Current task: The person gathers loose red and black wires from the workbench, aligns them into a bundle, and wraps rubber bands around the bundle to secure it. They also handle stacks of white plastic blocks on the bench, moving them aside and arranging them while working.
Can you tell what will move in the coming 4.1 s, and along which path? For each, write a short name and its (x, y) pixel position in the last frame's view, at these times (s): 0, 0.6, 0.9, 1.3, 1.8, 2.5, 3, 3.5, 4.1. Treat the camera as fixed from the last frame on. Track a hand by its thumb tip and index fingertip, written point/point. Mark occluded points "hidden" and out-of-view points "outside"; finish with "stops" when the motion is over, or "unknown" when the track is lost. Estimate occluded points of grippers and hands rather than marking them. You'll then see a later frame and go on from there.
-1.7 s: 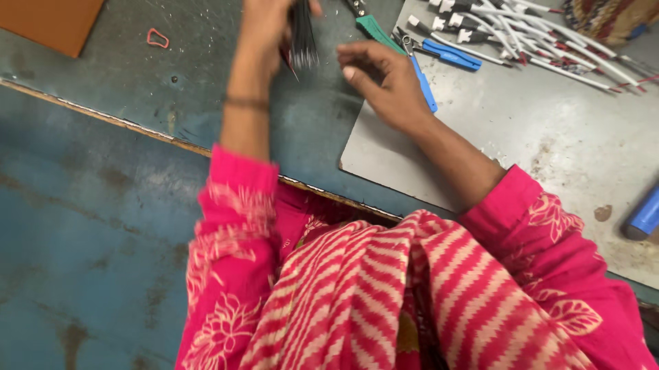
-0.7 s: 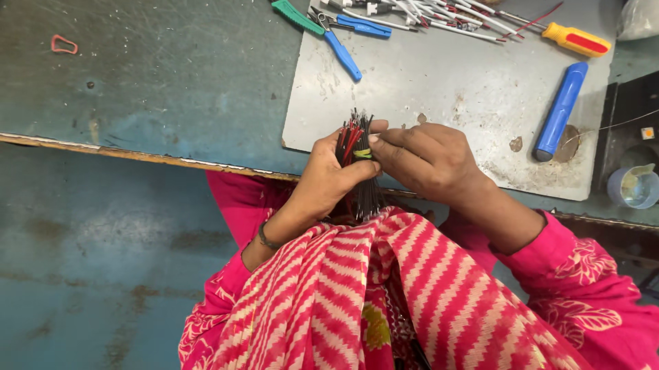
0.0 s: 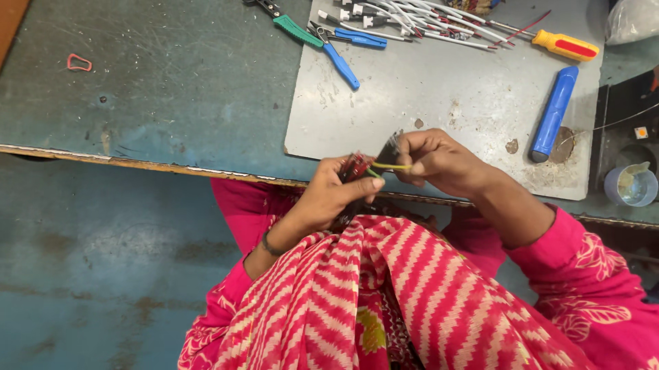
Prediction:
black wire bundle with green band: (379, 170) (355, 163) (358, 165) (367, 150) (364, 101) (344, 116) stops
red and black wire bundle: (354, 171) (335, 165) (342, 163) (354, 146) (320, 82) (326, 115) (280, 104) (313, 122) (353, 181)
yellow rubber band: (391, 166) (400, 123) (404, 103) hidden hidden hidden (364, 102) stops
left hand: (380, 180)/(382, 175) (361, 170)/(372, 162) (370, 174)/(375, 153) (385, 161)/(387, 123) (348, 95)/(341, 80) (316, 43)/(311, 76) (289, 99)/(320, 102) (338, 131)/(343, 132) (329, 212)/(332, 210)
right hand: (412, 164)/(409, 167) (448, 79)/(459, 85) (410, 107)/(415, 105) (408, 111)/(396, 100) (377, 74)/(362, 85) (354, 127)/(343, 99) (306, 184)/(294, 144) (344, 162)/(339, 100) (336, 178)/(336, 206)

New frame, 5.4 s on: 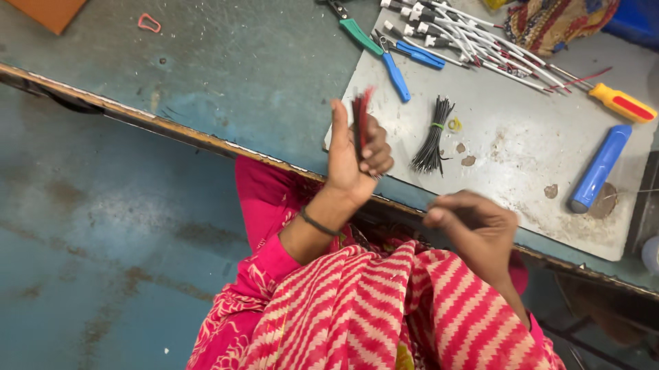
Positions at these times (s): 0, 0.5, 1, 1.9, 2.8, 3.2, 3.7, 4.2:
red and black wire bundle: (361, 128) (410, 159) (436, 213) (396, 128) (415, 159) (409, 160) (367, 128) (427, 134)
yellow rubber band: (453, 124) (453, 124) (453, 124) (453, 124) (453, 124) (453, 124) (461, 128) (454, 151)
left hand: (336, 104)/(370, 135) (418, 162)/(416, 191) (449, 220)/(430, 240) (396, 111)/(417, 106) (385, 148)/(426, 164) (394, 161)/(408, 183) (362, 139)/(371, 156) (419, 147)/(432, 156)
right hand: (427, 209)/(429, 202) (458, 190)/(453, 172) (454, 177)/(385, 166) (400, 165)/(406, 127) (408, 185)/(401, 202) (401, 193)/(388, 204) (455, 138)/(462, 132) (458, 149)/(453, 152)

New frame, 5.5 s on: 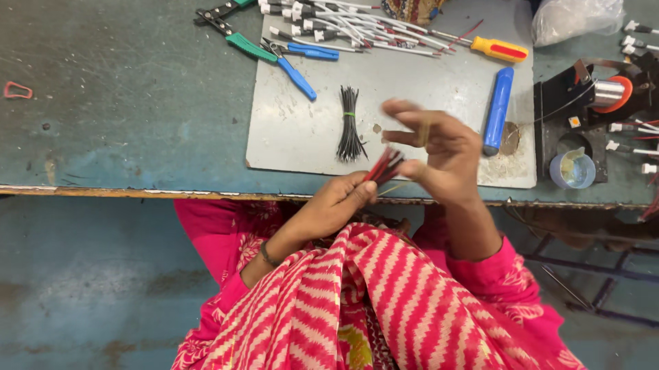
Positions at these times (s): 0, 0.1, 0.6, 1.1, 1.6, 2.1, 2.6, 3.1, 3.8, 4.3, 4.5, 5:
red and black wire bundle: (380, 173) (382, 191) (355, 160) (291, 105) (280, 132) (313, 131) (336, 146) (339, 140) (331, 142) (380, 195) (368, 181) (375, 181)
yellow rubber band: (423, 134) (381, 164) (344, 173) (322, 126) (292, 158) (338, 153) (340, 157) (345, 153) (360, 182) (407, 163) (403, 182) (378, 179)
left hand: (372, 183)/(372, 199) (377, 202)/(376, 206) (345, 181)/(360, 188) (276, 102)/(293, 126) (259, 128)/(267, 156) (298, 131)/(306, 154) (319, 145)/(327, 166) (323, 142)/(330, 163) (316, 149)/(327, 169) (373, 212)/(369, 197) (366, 198)/(365, 183) (359, 193)/(364, 170)
right hand: (402, 166)/(402, 119) (379, 181)/(366, 144) (401, 174)/(377, 164) (364, 153)/(372, 149) (341, 166)/(347, 162) (358, 156)/(360, 156) (353, 163)/(347, 155) (357, 164)/(360, 168) (394, 216)/(399, 220) (413, 143)/(403, 104) (434, 181)/(389, 120) (363, 193)/(362, 177)

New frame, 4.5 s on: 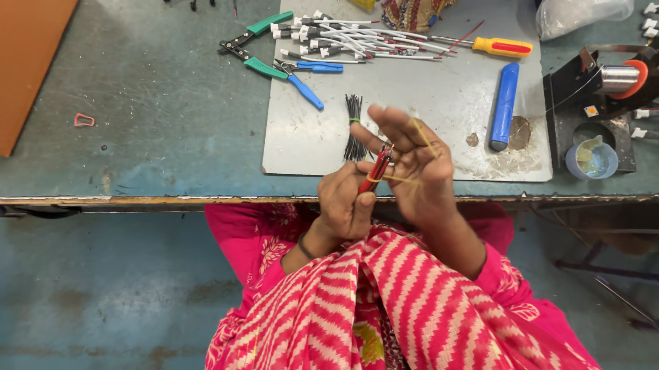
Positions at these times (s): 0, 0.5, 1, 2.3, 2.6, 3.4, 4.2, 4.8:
red and black wire bundle: (376, 175) (388, 178) (375, 167) (333, 155) (336, 123) (350, 135) (367, 134) (393, 170)
yellow rubber band: (407, 170) (387, 173) (372, 175) hidden hidden (357, 154) (368, 147) (391, 184)
left hand: (373, 190)/(374, 177) (373, 191)/(377, 168) (359, 172)/(374, 188) (336, 155)/(333, 160) (341, 125)/(344, 122) (351, 121)/(359, 126) (379, 147)/(376, 126) (386, 195)/(376, 117)
right hand: (437, 167)/(392, 113) (375, 188)/(371, 172) (373, 186)/(387, 124) (348, 177)/(355, 167) (343, 145)/(352, 125) (361, 161)/(352, 141) (378, 145)/(384, 142) (394, 196)/(378, 180)

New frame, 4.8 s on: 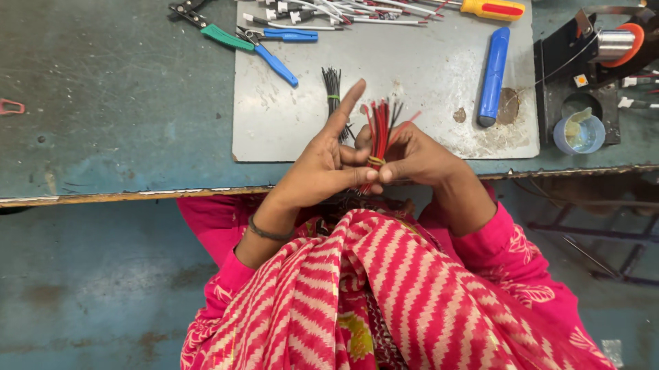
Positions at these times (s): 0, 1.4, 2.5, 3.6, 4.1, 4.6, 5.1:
red and black wire bundle: (378, 146) (358, 127) (314, 115) (370, 152) (379, 155) (366, 150) (342, 135)
yellow rubber band: (376, 161) hidden hidden (402, 142) (405, 137) (356, 154) (340, 143)
left hand: (372, 174)/(357, 88) (348, 137)/(366, 112) (286, 102)/(321, 127) (381, 154)/(385, 156) (391, 157)/(390, 150) (364, 162)/(377, 164) (355, 128)/(357, 145)
right hand: (380, 174)/(362, 158) (361, 142)/(363, 128) (414, 137)/(402, 151) (446, 117)/(451, 93) (379, 166)/(384, 124) (380, 173)/(370, 113) (389, 168)/(383, 159)

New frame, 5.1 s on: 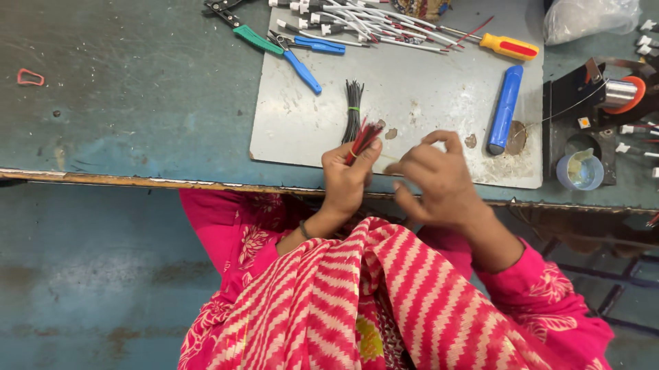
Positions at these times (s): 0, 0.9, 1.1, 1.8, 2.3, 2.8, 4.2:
red and black wire bundle: (358, 147) (380, 161) (380, 168) (363, 147) (361, 124) (390, 152) (342, 152)
yellow rubber band: (356, 154) (422, 168) (404, 165) (350, 159) (395, 157) (419, 162) hidden
left hand: (372, 142)/(371, 158) (366, 163)/(368, 163) (372, 166)/(369, 168) (379, 148)/(365, 155) (365, 139)/(373, 150) (386, 164)/(397, 149) (351, 156)/(348, 155)
right hand: (400, 184)/(396, 175) (419, 167)/(405, 123) (371, 181)/(377, 146) (399, 182)/(401, 160) (462, 162)/(438, 168) (468, 150)/(415, 107) (365, 183)/(371, 176)

